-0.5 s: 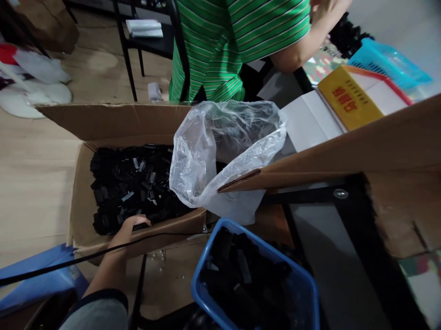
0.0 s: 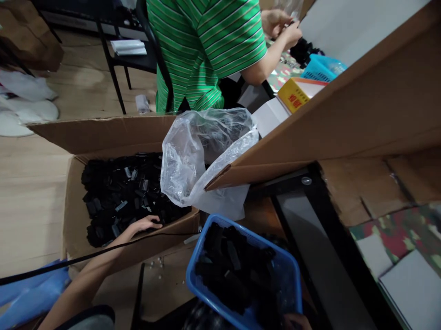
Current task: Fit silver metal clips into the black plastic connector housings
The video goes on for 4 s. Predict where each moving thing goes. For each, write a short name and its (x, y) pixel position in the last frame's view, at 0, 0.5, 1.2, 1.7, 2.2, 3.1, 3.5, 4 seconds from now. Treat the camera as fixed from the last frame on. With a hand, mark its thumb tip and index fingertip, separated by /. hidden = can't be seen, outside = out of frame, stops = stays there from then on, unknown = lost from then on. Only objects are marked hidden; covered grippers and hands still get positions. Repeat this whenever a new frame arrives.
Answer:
blue plastic basket: hidden (242, 275) (242, 264) (245, 269) outside hidden hidden outside

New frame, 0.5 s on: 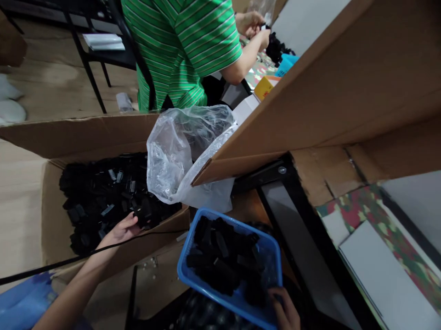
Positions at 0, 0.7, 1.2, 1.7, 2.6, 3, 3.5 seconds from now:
blue plastic basket: (231, 265) (230, 255) (232, 258) (387, 303) outside outside outside
left hand: (141, 219)/(142, 216) (250, 307)/(274, 265) (256, 290)/(273, 243) (348, 190)/(398, 162) outside outside outside
right hand: (269, 293)/(267, 297) (274, 287)/(271, 290) (281, 297)/(280, 304) outside unknown

